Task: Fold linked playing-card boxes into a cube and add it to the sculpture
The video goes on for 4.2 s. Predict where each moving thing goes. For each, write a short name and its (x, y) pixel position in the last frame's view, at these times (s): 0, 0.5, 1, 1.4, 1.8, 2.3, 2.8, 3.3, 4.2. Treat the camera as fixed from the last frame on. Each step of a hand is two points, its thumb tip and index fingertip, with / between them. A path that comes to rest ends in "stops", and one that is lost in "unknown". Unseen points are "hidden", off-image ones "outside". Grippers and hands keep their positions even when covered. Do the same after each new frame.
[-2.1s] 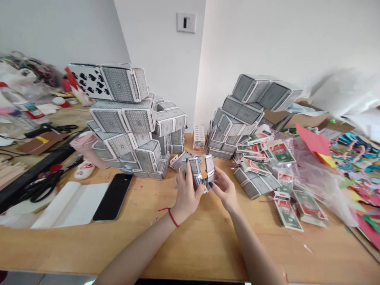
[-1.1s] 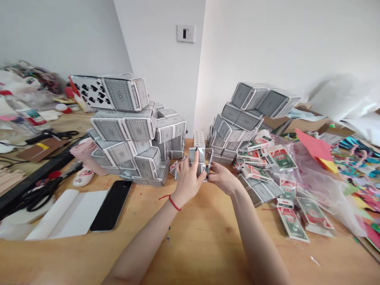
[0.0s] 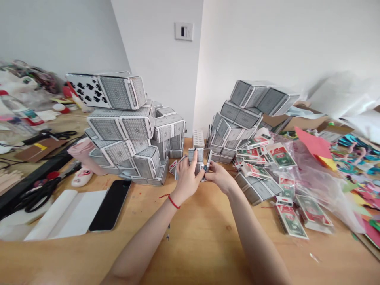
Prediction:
linked playing-card boxes: (201, 162) (202, 161) (209, 164) (207, 165) (208, 169) (208, 171) (208, 171) (210, 172) (209, 169)
left hand: (201, 169)/(196, 151) (204, 170)/(197, 151) (207, 172)/(201, 151) (208, 174)/(196, 149) (208, 176)/(200, 154) (201, 168)/(200, 158) (197, 166)/(198, 158) (202, 168)/(203, 155) (206, 176)/(205, 157)
right hand: (205, 177)/(201, 165) (206, 176)/(201, 163) (212, 167)/(209, 160) (212, 164)/(209, 159) (211, 164)/(209, 160) (211, 164)/(210, 161) (211, 164)/(208, 161) (210, 165)/(208, 160) (215, 158)/(213, 158)

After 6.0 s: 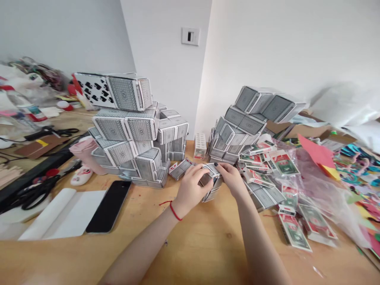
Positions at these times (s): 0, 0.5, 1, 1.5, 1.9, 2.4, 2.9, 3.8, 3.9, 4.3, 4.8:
linked playing-card boxes: (210, 180) (215, 184) (217, 183) (217, 183) (217, 185) stops
left hand: (210, 180)/(212, 173) (220, 192)/(221, 183) (221, 192)/(222, 184) (220, 191)/(222, 183) (221, 193)/(223, 185) (220, 192)/(222, 183) (219, 193)/(222, 184) (223, 196)/(223, 187) (223, 196)/(223, 187) (223, 197)/(225, 188) (220, 196)/(215, 178)
right hand: (215, 165)/(214, 166) (223, 184)/(220, 184) (225, 183)/(217, 179) (225, 184)/(216, 178) (226, 186)/(223, 188) (228, 184)/(224, 187) (228, 184)/(226, 188) (228, 185)/(225, 184) (227, 185)/(224, 182) (228, 186)/(224, 181) (225, 186)/(224, 184)

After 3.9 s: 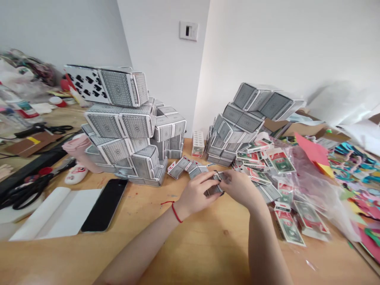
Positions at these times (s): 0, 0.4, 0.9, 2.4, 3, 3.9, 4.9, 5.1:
linked playing-card boxes: (216, 184) (215, 185) (213, 184) (212, 193) (211, 193) (212, 196) (213, 196) (213, 192)
left hand: (220, 194)/(221, 185) (220, 194)/(222, 186) (218, 193)/(212, 176) (211, 210)/(212, 204) (197, 199)/(210, 196) (201, 204)/(199, 199) (203, 200)/(200, 200) unknown
right hand: (225, 183)/(222, 180) (225, 184)/(221, 179) (223, 184)/(221, 182) (216, 192)/(210, 182) (217, 193)/(213, 184) (216, 191)/(212, 185) (218, 188)/(213, 184) (220, 188)/(216, 182)

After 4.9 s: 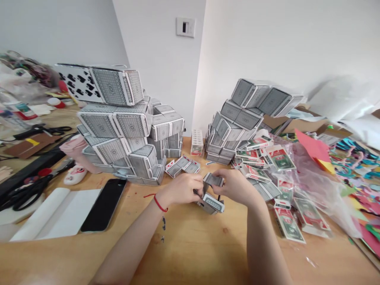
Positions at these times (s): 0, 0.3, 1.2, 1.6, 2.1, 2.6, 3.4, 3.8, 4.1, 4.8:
linked playing-card boxes: (211, 195) (211, 191) (213, 191) (212, 186) (211, 181) stops
right hand: (216, 186)/(212, 182) (218, 186)/(214, 181) (217, 188)/(215, 179) (220, 180)/(219, 172) (221, 176)/(221, 170) (221, 179)/(221, 171) (221, 178)/(220, 171) (222, 178)/(216, 173) stops

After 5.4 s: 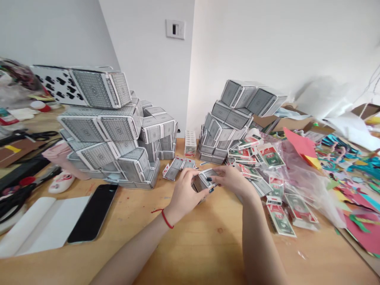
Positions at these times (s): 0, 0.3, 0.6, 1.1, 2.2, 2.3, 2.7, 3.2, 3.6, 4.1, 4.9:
linked playing-card boxes: (204, 182) (203, 182) (204, 182) (204, 183) (205, 182) (204, 182) (203, 182) (202, 182) (199, 179) (198, 180) (188, 184)
left hand: (206, 190)/(203, 176) (207, 191)/(203, 177) (207, 191)/(203, 177) (207, 192)/(205, 176) (208, 191)/(205, 175) (207, 190)/(204, 175) (206, 188)/(203, 174) (204, 188)/(202, 172) (203, 185)/(200, 168) (203, 187)/(204, 170) (190, 195)/(198, 175)
right hand: (211, 180)/(207, 176) (212, 179)/(208, 179) (214, 179)/(211, 182) (211, 179)/(214, 185) (215, 179)/(212, 181) (214, 180)/(212, 182) (215, 184)/(211, 184) (213, 186)/(205, 184) (210, 183)/(200, 176) (206, 180)/(200, 173) (194, 185)/(192, 180)

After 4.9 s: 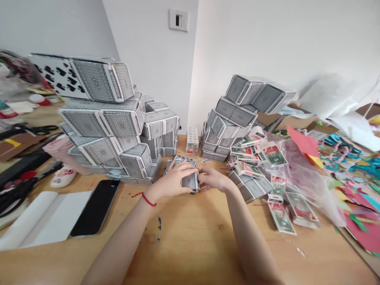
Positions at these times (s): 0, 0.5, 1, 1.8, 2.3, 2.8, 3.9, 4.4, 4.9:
right hand: (196, 182)/(194, 177) (197, 181)/(196, 175) (197, 182)/(195, 175) (199, 181)/(194, 175) (198, 178)/(192, 177) (195, 174)/(194, 177) (197, 177)/(192, 174) stops

